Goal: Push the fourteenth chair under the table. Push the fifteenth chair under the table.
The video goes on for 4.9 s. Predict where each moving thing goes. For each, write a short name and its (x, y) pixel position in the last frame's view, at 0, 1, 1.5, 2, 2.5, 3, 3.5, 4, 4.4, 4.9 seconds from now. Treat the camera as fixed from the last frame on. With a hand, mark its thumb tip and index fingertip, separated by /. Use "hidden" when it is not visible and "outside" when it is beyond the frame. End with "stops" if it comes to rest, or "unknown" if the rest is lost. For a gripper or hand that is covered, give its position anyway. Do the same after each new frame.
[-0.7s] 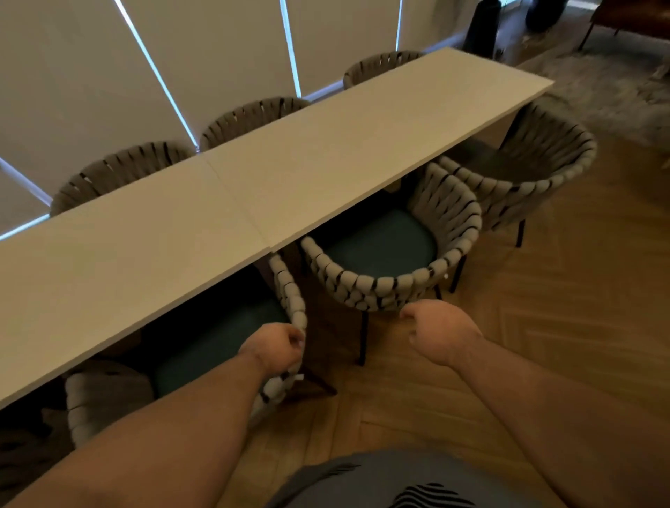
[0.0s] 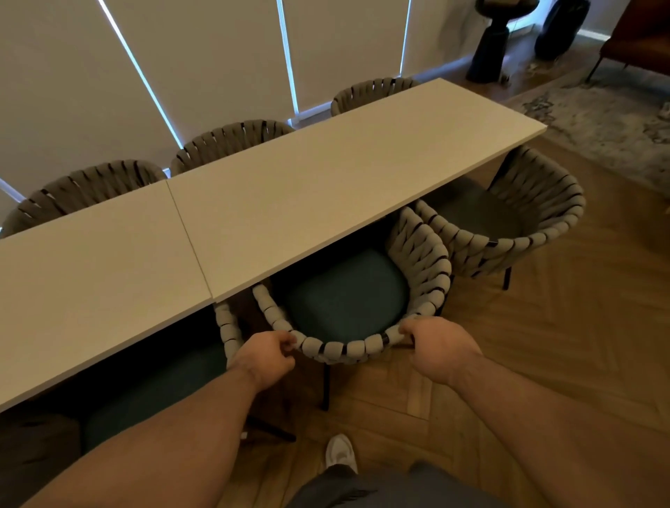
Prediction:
woven chair with teal seat: (353, 290) (366, 287) (364, 293) (358, 304) (347, 302) (349, 305) (346, 305) (341, 308) (337, 307) (332, 301)
left hand: (291, 358)/(298, 336) (368, 349)/(363, 329) (360, 355)/(359, 349) (355, 376)/(354, 376) (336, 365)/(336, 366) (344, 369)/(345, 369) (347, 362)/(345, 359) (354, 362)/(350, 352) (351, 363)/(346, 358) (388, 334)/(386, 325)
right hand: (418, 345)/(400, 327) (442, 313)/(417, 301) (429, 312)/(409, 308) (421, 324)/(407, 332) (400, 316)/(387, 323) (407, 316)/(397, 325) (409, 316)/(398, 322) (408, 316)/(404, 320) (419, 318)/(398, 310) (470, 309)/(457, 299)

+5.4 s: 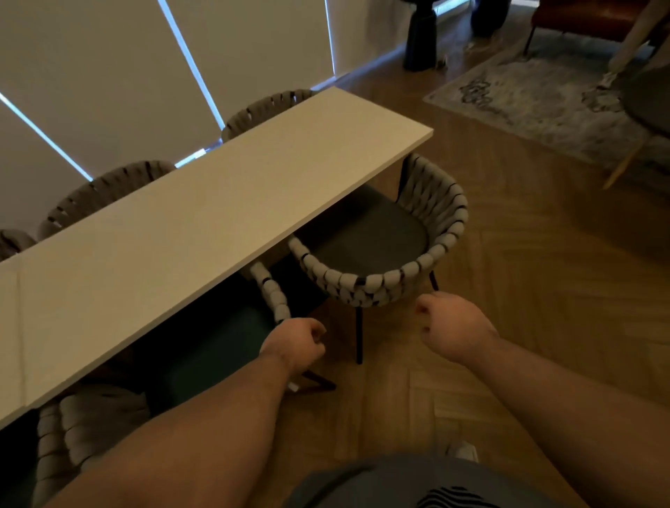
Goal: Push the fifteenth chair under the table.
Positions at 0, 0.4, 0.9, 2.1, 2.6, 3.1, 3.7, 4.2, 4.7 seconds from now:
woven chair with dark gray seat: (377, 236) (377, 236) (377, 236) (381, 243) (388, 246) (389, 239) (398, 241) (390, 236) (391, 233)
left hand: (326, 341)/(332, 324) (379, 310)/(375, 288) (370, 282)/(364, 258) (389, 285)/(383, 282) (408, 275)/(406, 271) (414, 257)/(415, 255) (422, 269)/(421, 262) (418, 254)/(416, 248) (422, 252)/(422, 244)
right hand: (430, 327)/(419, 311) (487, 285)/(469, 272) (447, 242)/(428, 231) (454, 237)/(439, 241) (466, 242)/(462, 248) (465, 226)/(464, 232) (475, 230)/(470, 236) (467, 223)/(465, 229) (468, 218)/(468, 224)

